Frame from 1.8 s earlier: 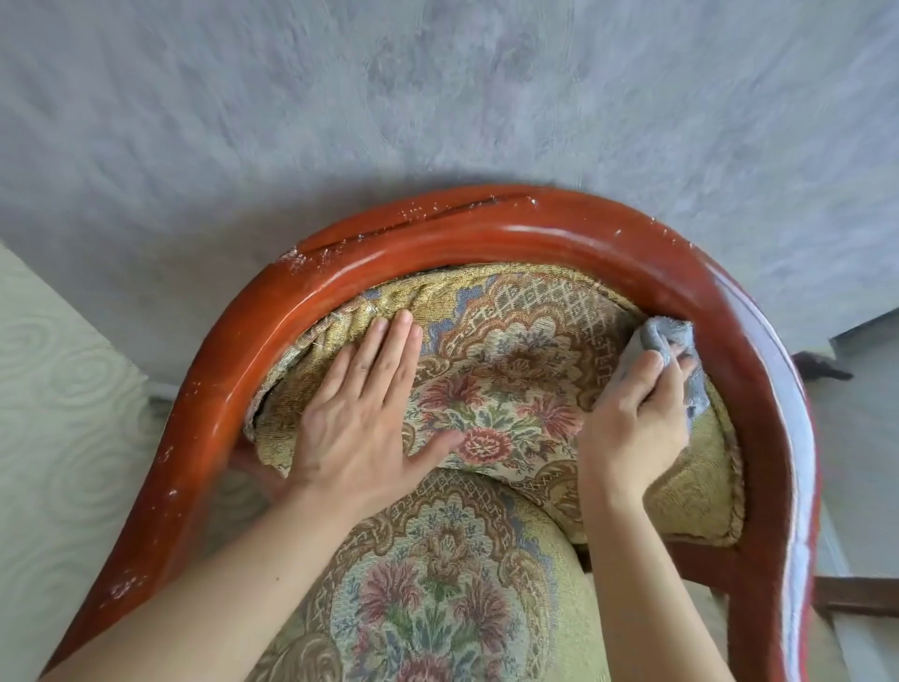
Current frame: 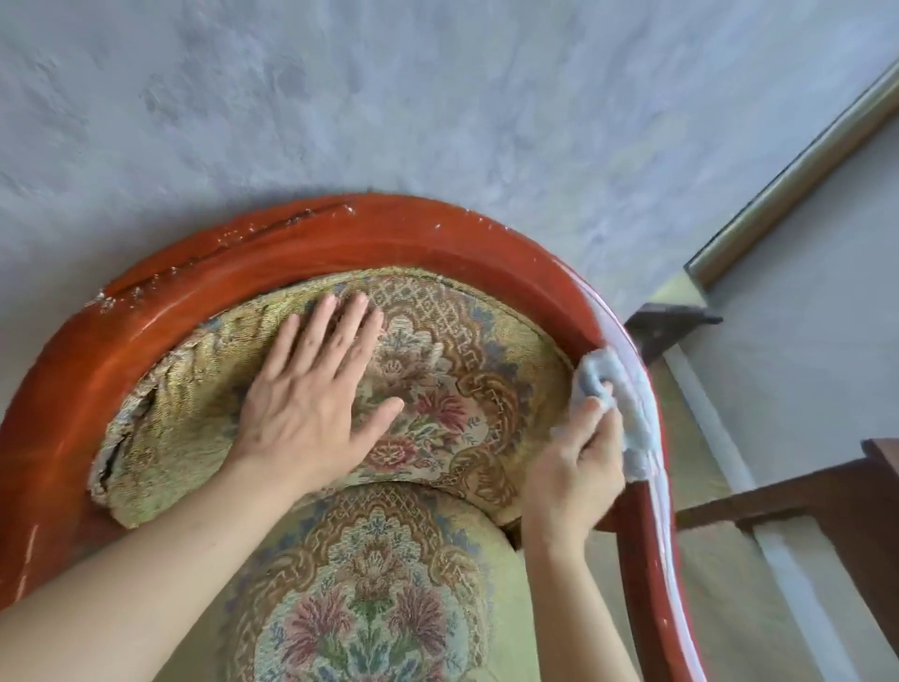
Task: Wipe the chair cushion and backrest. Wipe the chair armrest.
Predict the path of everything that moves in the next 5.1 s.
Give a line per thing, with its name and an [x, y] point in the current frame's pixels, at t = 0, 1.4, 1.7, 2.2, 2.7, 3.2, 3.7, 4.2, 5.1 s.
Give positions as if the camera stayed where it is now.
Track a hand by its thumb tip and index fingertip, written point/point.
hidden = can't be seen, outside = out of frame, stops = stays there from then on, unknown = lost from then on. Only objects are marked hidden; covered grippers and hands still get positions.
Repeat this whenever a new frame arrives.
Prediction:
grey cleaning cloth: [615, 405] [523, 361] [467, 327] [554, 337] [658, 349] [606, 319] [530, 261] [484, 240] [525, 252]
left hand: [397, 397]/[373, 313] [400, 395]/[371, 315] [405, 401]/[370, 315] [374, 383]/[343, 310] [257, 298]/[183, 213] [237, 296]/[188, 237] [235, 290]/[184, 234] stops
right hand: [598, 401]/[581, 378] [502, 345]/[498, 326] [443, 330]/[429, 315] unknown

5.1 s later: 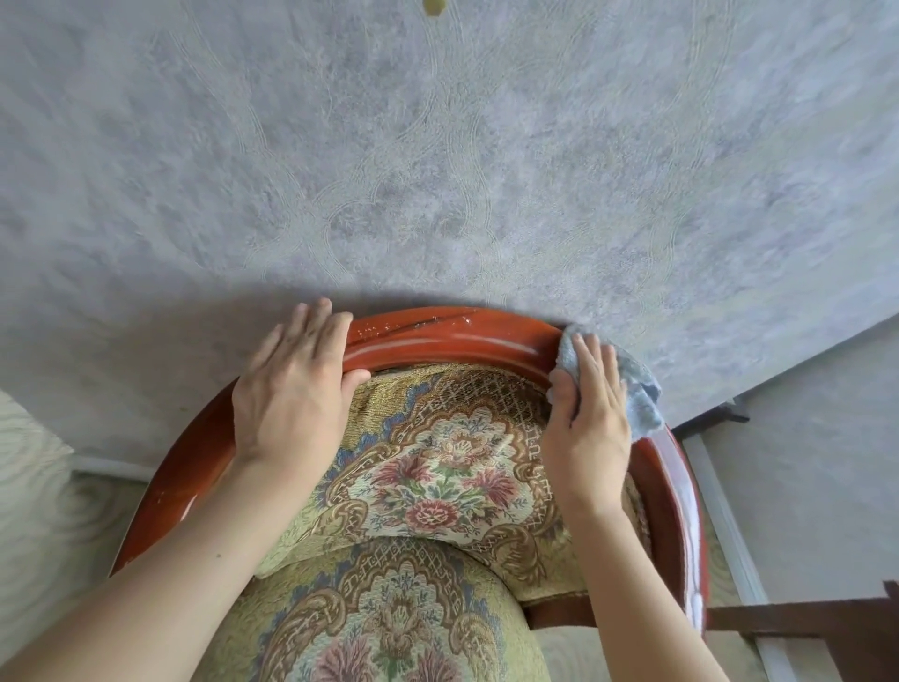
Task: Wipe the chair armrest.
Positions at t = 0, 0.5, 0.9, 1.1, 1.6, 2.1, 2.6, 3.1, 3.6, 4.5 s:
grey cleaning cloth: [612, 382] [441, 331] [540, 345] [500, 342] [332, 353] [388, 336] [238, 398] [319, 354] [176, 484] outside
left hand: [356, 373]/[328, 317] [354, 377]/[332, 316] [329, 403]/[247, 328] [273, 444]/[218, 409] [260, 439]/[220, 392] [199, 524]/[106, 468] [171, 562]/[131, 524] [175, 566]/[131, 522] outside outside
right hand: [564, 372]/[577, 336] [397, 361]/[394, 318] [513, 362]/[517, 325] [460, 347]/[461, 308] [278, 396]/[271, 350] [338, 340]/[334, 304] [188, 448]/[184, 398] [266, 374]/[268, 332] [125, 555]/[109, 514] outside

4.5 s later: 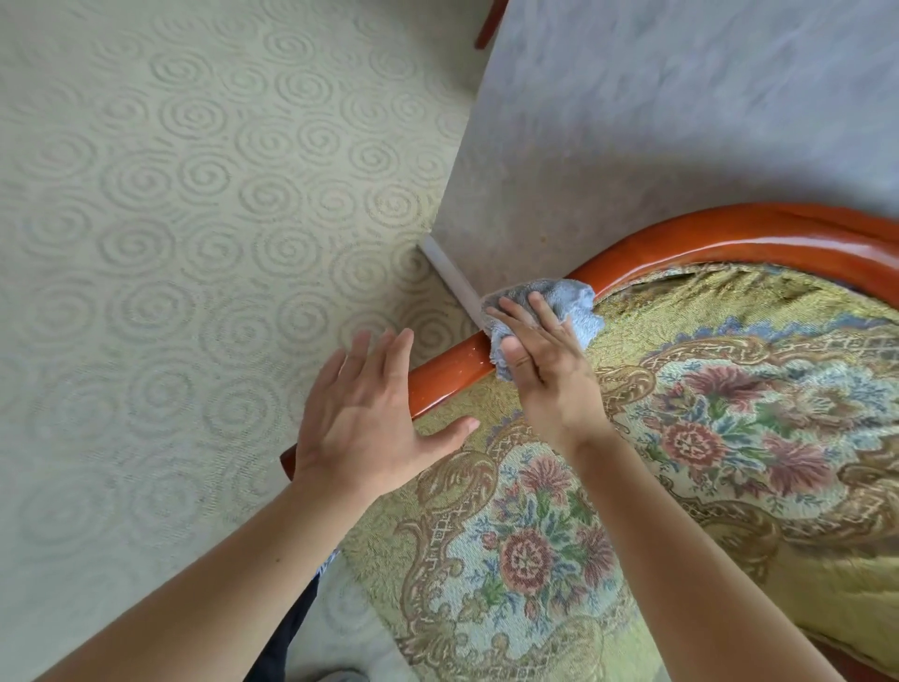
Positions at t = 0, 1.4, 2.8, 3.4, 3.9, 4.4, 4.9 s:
grey cleaning cloth: [544, 321] [577, 287] [541, 309] [596, 274] outside outside outside
left hand: [478, 416]/[400, 332] [473, 421]/[387, 336] [426, 469]/[342, 369] [556, 365]/[485, 286] [709, 294]/[650, 207] [895, 332]/[876, 239] outside
right hand: [511, 334]/[490, 307] [537, 296]/[521, 281] [493, 327]/[481, 299] [556, 297]/[557, 254] [849, 252]/outside outside outside

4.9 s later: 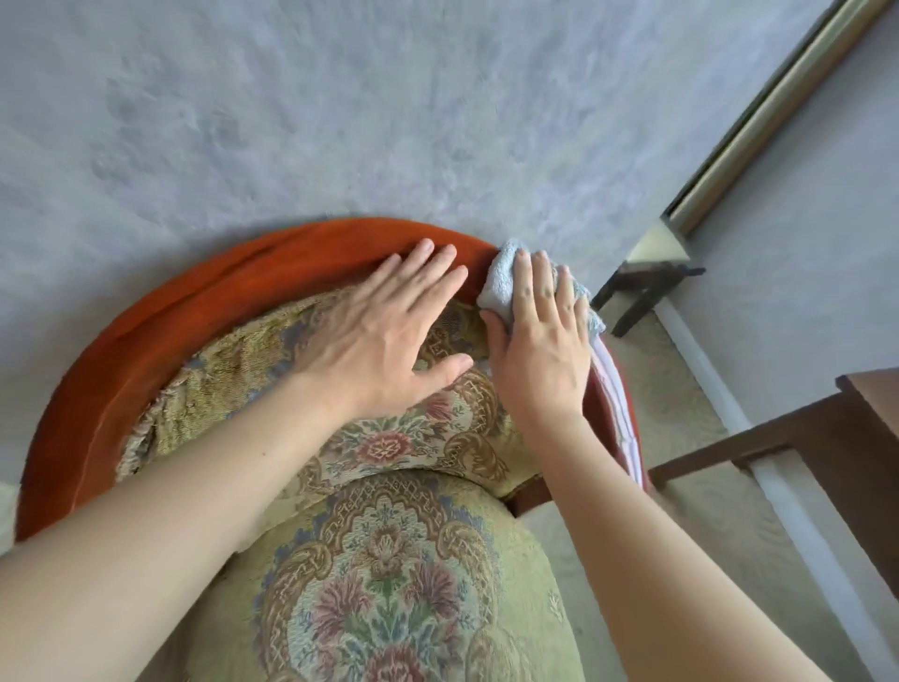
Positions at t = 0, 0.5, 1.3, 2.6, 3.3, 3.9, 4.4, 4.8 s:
grey cleaning cloth: [531, 291] [607, 366] [631, 431] [699, 660] outside outside [668, 599] outside
left hand: [470, 354]/[456, 258] [573, 381]/[577, 293] [563, 404]/[614, 326] [595, 557]/[659, 490] [640, 627]/[668, 546] [643, 623]/[689, 531] [612, 524]/[639, 446] [604, 527]/[637, 447]
right hand: [494, 307]/[531, 255] [578, 385]/[615, 347] [606, 438]/[643, 409] [651, 653]/[695, 628] outside [672, 680]/[716, 656] [645, 596]/[689, 567] outside

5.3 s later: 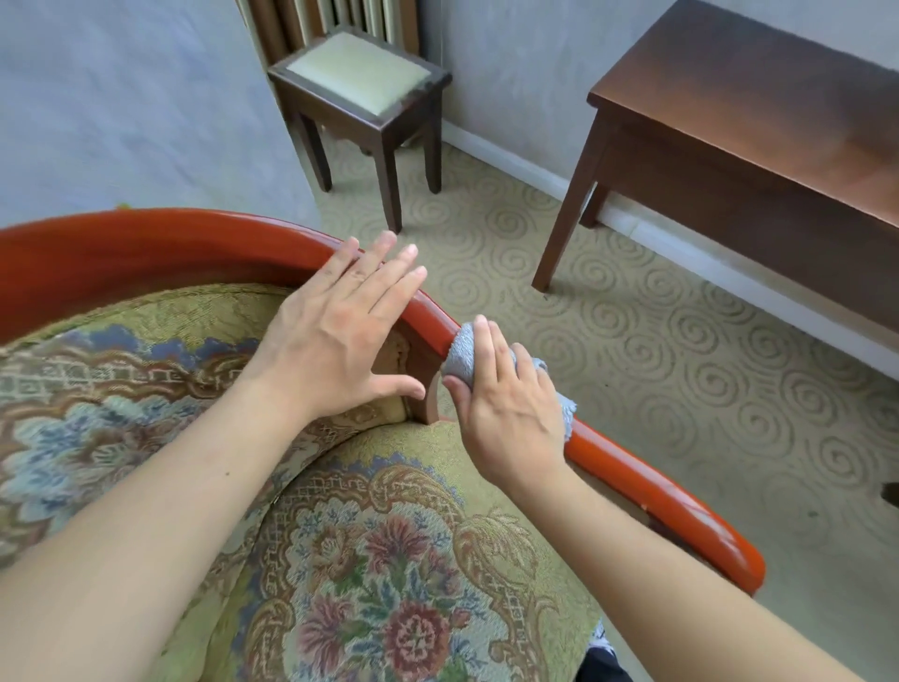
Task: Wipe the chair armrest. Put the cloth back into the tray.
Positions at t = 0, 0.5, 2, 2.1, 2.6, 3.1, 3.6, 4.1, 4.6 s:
grey cleaning cloth: [494, 374] [419, 310] [606, 438] [668, 480] [581, 428] [718, 526] outside hidden hidden
left hand: [421, 386]/[406, 263] [393, 373]/[360, 250] [516, 457]/[490, 342] [523, 459]/[489, 344] [540, 473]/[514, 362] [568, 477]/[516, 362] outside/[857, 411] unknown
right hand: [450, 378]/[483, 326] [404, 335]/[429, 276] [606, 449]/[588, 417] [669, 489]/[632, 456] [563, 416]/[582, 432] [725, 542]/[696, 511] outside unknown

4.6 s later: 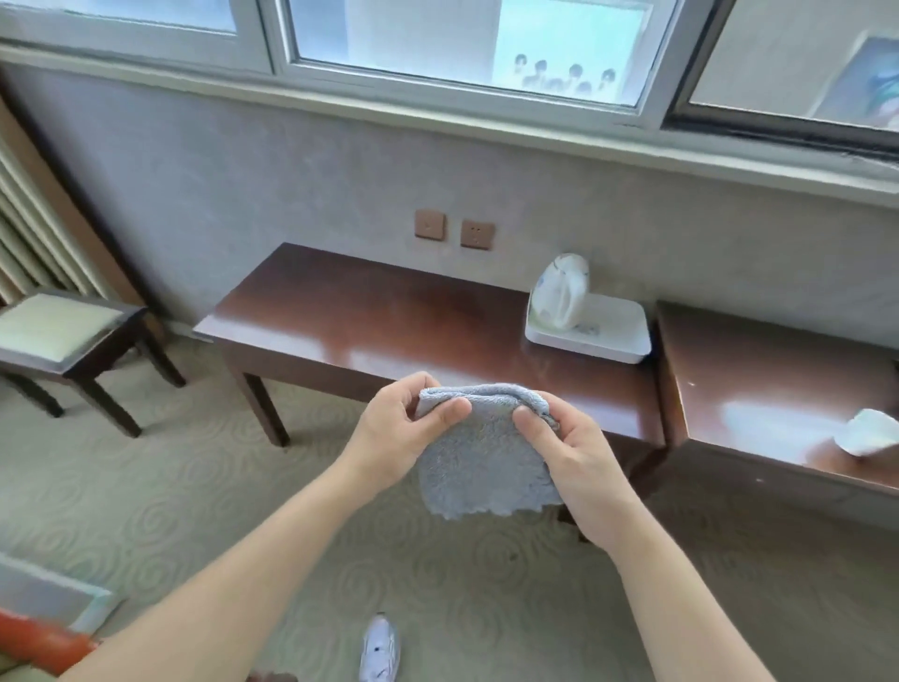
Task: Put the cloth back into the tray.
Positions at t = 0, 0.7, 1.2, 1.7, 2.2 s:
grey cleaning cloth: [485, 450] [602, 318] [618, 322] [607, 330] [607, 319]
left hand: [469, 401]/[440, 416] [583, 315]/[594, 304] [612, 326]/[604, 306] [600, 340]/[597, 323] [604, 327]/[599, 314]
right hand: [516, 407]/[495, 396] [622, 323]/[624, 301] [638, 321]/[625, 308] [616, 339]/[622, 320] [617, 328]/[621, 311]

